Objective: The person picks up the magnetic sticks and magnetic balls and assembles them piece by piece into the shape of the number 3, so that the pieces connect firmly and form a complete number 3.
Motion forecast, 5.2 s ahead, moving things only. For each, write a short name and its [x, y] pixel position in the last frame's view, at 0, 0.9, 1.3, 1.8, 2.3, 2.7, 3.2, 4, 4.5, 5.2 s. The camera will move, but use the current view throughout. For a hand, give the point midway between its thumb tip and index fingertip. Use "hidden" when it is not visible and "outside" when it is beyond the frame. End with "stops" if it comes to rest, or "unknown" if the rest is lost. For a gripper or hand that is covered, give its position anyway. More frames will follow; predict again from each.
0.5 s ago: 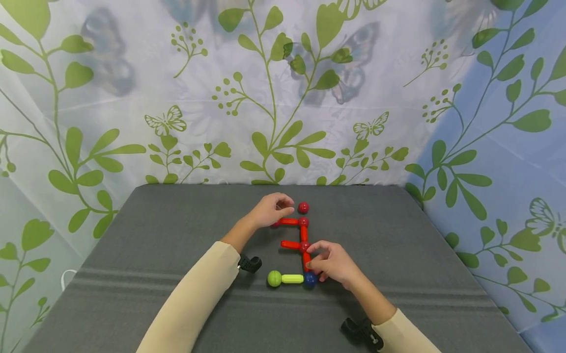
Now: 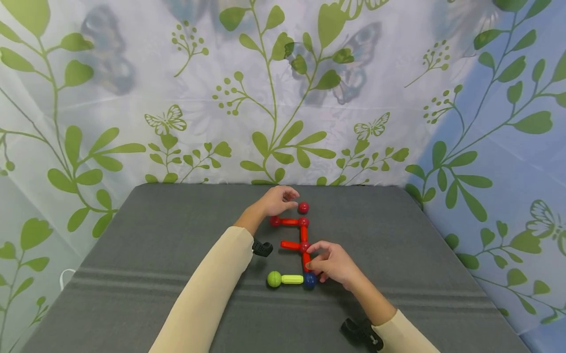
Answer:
red magnetic ball: [303, 208] [303, 208] [304, 207] [301, 208] [298, 206] [294, 206] [289, 213] [280, 228] [276, 237] [274, 243]
left hand: [302, 202] [309, 204] [310, 208] [307, 210] [303, 208] [300, 208] [295, 215] [285, 230] [280, 239] [279, 247]

